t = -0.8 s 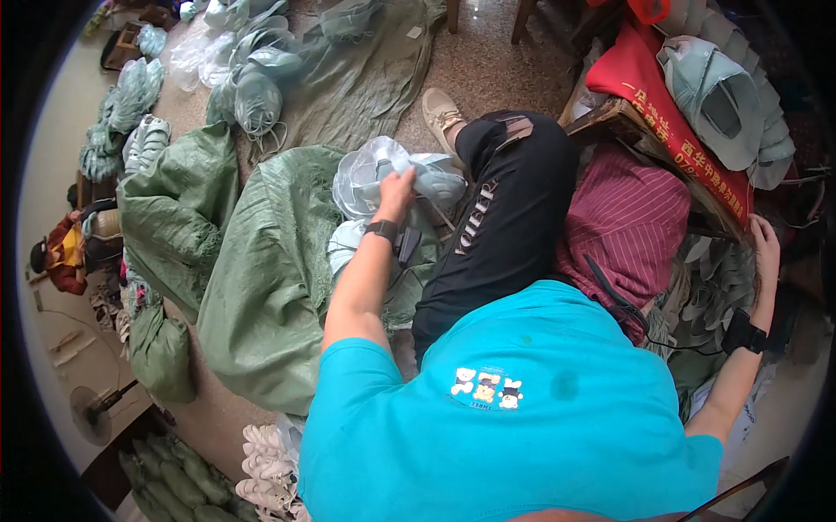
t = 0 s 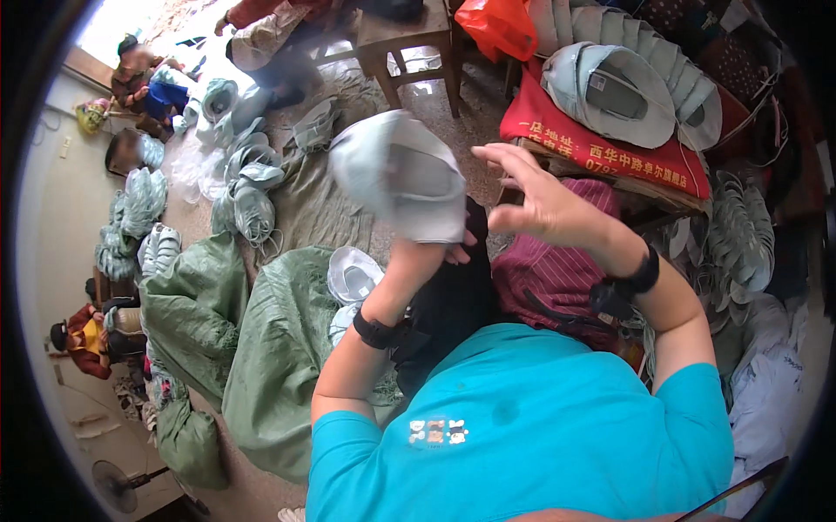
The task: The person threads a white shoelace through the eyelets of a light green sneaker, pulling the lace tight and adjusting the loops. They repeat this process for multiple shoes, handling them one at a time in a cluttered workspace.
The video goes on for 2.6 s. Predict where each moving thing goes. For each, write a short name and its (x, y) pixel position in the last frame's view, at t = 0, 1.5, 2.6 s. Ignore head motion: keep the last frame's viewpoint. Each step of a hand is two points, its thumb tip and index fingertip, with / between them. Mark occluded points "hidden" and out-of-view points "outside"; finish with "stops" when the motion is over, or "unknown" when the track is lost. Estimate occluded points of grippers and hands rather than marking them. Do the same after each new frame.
light green sneaker upper: (402, 176) (589, 249) (583, 238)
left hand: (461, 214)/(467, 210) (598, 226)/(588, 184) (578, 215)/(568, 175)
right hand: (495, 228)/(482, 149) (612, 211)/(620, 190) (647, 322)/(648, 322)

